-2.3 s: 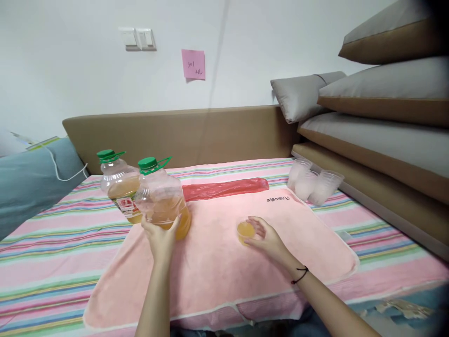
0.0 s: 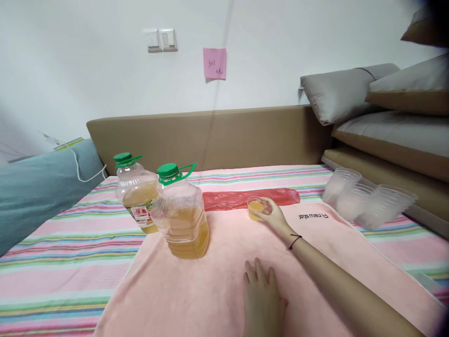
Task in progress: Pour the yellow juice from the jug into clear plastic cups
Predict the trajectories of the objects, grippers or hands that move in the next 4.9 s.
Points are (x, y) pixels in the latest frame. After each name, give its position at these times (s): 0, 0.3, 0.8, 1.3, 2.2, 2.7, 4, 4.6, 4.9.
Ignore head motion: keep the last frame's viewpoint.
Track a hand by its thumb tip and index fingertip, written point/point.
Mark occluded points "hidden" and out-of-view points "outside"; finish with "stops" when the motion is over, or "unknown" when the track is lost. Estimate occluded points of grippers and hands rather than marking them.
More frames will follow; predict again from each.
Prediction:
left hand: (286, 297)/(270, 267) (285, 297)/(270, 266) (286, 298)/(271, 266) (270, 292)/(270, 268) (262, 270)/(261, 257) (259, 268)/(259, 255) (281, 279)/(271, 251) (289, 286)/(278, 257) (263, 283)/(260, 249)
right hand: (254, 212)/(259, 199) (254, 212)/(259, 200) (252, 214)/(258, 199) (307, 220)/(306, 211) (376, 207)/(368, 197) unknown

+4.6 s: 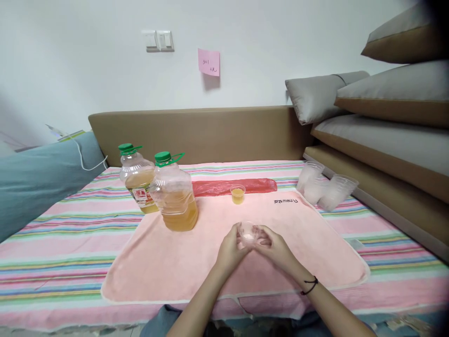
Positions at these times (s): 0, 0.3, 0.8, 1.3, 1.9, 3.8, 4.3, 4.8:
green jug cap: (163, 156) (163, 156) (163, 156) (162, 161) (164, 160) hidden (132, 262) (132, 262)
left hand: (252, 246)/(247, 228) (234, 246)/(234, 222) (181, 215)/(164, 210) (185, 211)/(153, 205) (185, 213)/(155, 206) unknown
right hand: (252, 243)/(252, 229) (261, 245)/(257, 226) (260, 207)/(259, 201) (154, 162)/(168, 160) (155, 169)/(171, 164) unknown

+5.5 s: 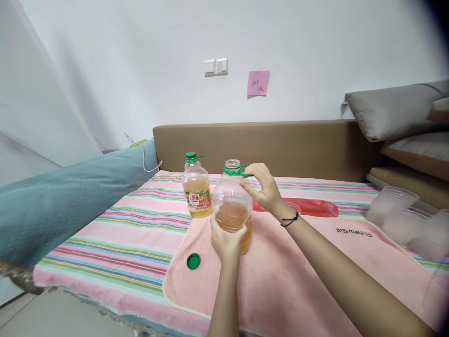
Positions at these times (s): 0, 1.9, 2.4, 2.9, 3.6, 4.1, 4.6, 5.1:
clear juice jug with green handle, no visible label: (232, 207) (278, 232) outside outside outside outside outside outside
left hand: (242, 223)/(220, 210) (244, 246)/(256, 212) (349, 285)/(360, 249) outside unknown
right hand: (241, 182)/(243, 180) (316, 188)/(307, 194) outside outside outside/(441, 295) (429, 289)/(430, 304) (408, 281)/(409, 295) (394, 278)/(396, 293)

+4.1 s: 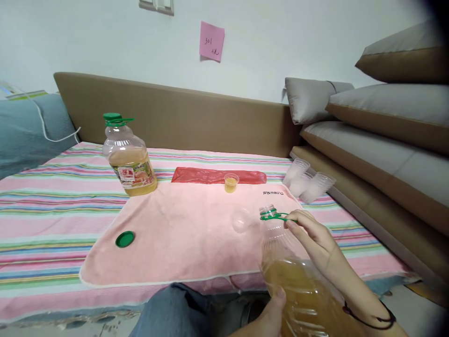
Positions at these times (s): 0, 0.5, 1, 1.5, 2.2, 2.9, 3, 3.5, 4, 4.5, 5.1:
right hand: (289, 223)/(288, 232) (281, 221)/(281, 230) (275, 221)/(276, 230) (272, 221)/(273, 229) (268, 219)/(270, 228) (266, 218)/(270, 228) (266, 218)/(270, 228) (264, 218)/(269, 228) stops

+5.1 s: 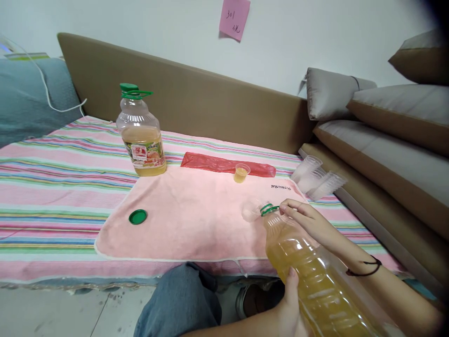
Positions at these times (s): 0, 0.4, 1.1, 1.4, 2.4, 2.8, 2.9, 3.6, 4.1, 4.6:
clear juice jug with green handle, no visible label: (311, 273) (310, 273) (310, 274) (310, 274) (310, 274) (310, 275) (310, 275) (308, 272) (310, 267) (308, 255)
left hand: (289, 266)/(338, 274) (288, 266)/(337, 274) (288, 267)/(334, 274) (288, 267)/(336, 275) (286, 268)/(334, 275) (287, 268)/(333, 275) (286, 268)/(334, 277) (286, 264)/(331, 272) (285, 251)/(312, 255) (291, 249)/(301, 231)
right hand: (280, 206)/(282, 217) (279, 206)/(280, 217) (278, 207)/(281, 218) (278, 207)/(281, 218) (278, 207)/(281, 217) (277, 208)/(280, 218) (277, 208)/(280, 218) (277, 204)/(279, 214) (285, 194)/(286, 204) (346, 195)/(335, 202)

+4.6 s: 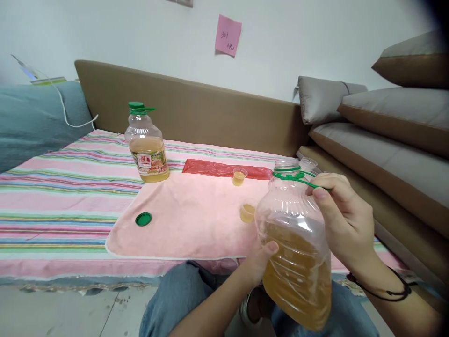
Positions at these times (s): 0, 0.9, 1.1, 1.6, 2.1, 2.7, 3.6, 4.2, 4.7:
clear juice jug with green handle, no visible label: (294, 247) (202, 196) (193, 191) (177, 173) (167, 169) (170, 171) (174, 166) stops
left hand: (277, 241)/(291, 227) (189, 198)/(182, 179) (183, 193)/(174, 176) (173, 176)/(161, 163) (165, 177)/(150, 163) (166, 173)/(153, 163) (174, 167)/(151, 156) (251, 217)/(251, 206) (258, 213)/(252, 202)
right hand: (315, 190)/(309, 197) (226, 158)/(218, 161) (212, 155)/(206, 158) (188, 150)/(187, 142) (175, 150)/(173, 142) (239, 146)/(238, 135) (266, 211)/(261, 203) (254, 215)/(252, 205) (254, 211)/(254, 199)

